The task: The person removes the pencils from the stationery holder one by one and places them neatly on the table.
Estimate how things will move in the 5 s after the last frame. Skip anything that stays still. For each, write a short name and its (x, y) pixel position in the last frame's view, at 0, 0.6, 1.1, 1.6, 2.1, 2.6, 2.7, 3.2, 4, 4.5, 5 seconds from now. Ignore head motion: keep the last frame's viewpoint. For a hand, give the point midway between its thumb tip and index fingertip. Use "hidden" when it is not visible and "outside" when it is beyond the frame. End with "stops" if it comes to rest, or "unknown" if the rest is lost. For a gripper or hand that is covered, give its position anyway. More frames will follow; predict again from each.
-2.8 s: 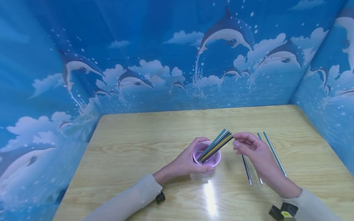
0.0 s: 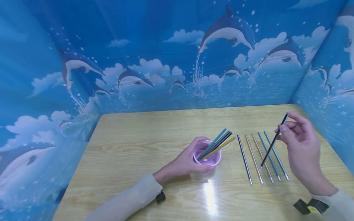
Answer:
black pencil: (274, 142) (288, 148) (288, 153) (285, 155) stops
right hand: (284, 120) (284, 122) (278, 130) (275, 133) (274, 134) (274, 134) (274, 133) (280, 133) (253, 138) (234, 142) (229, 143)

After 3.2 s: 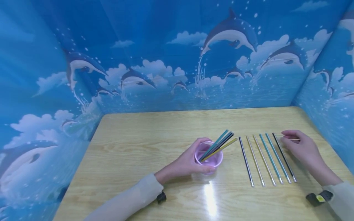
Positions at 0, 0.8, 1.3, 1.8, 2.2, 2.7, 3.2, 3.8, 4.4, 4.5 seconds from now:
yellow pencil: (221, 149) (221, 149) (221, 149) (221, 150) (225, 150) (237, 147) (254, 141) (275, 150) (290, 158) (292, 158)
right hand: (282, 135) (255, 139) (236, 143) (231, 144) (237, 143) (252, 138) (273, 131) (284, 130) stops

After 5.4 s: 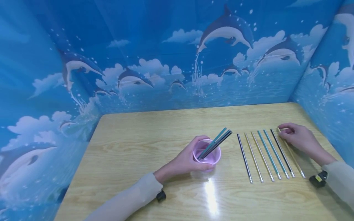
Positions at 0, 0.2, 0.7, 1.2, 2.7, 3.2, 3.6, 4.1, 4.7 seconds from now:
black pencil: (217, 145) (217, 145) (217, 145) (217, 145) (217, 145) (216, 145) (216, 145) (226, 141) (252, 135)
right hand: (280, 130) (280, 131) (280, 130) (283, 130) (233, 137) (226, 139) (224, 138) (237, 134) (268, 127)

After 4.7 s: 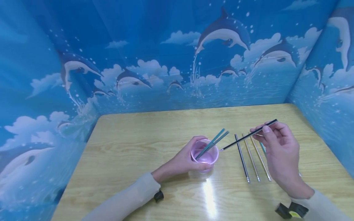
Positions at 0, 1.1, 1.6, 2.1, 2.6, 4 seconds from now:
black pencil: (249, 135) (284, 148) (295, 150) (295, 151) (292, 150) hidden
right hand: (265, 127) (284, 124) (285, 127) (284, 130) (283, 131) (259, 132)

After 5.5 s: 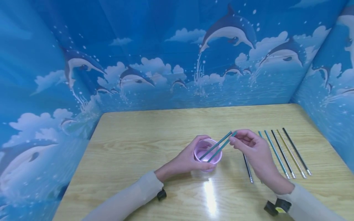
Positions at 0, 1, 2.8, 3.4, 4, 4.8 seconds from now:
teal pencil: (222, 147) (260, 144) (311, 153) (306, 150) stops
right hand: (232, 138) (279, 131) (302, 130) (296, 130) (296, 130) (290, 131)

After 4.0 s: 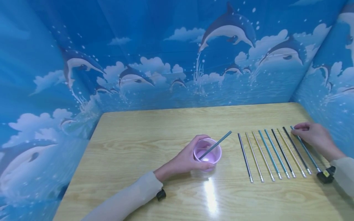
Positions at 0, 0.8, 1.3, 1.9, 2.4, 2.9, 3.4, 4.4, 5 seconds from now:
teal pencil: (216, 145) (216, 145) (216, 145) (216, 145) (216, 146) (230, 145) (259, 139) (316, 150) hidden
right hand: (297, 129) (290, 130) (264, 135) (232, 138) (225, 138) (246, 134) (277, 124) (305, 126) unknown

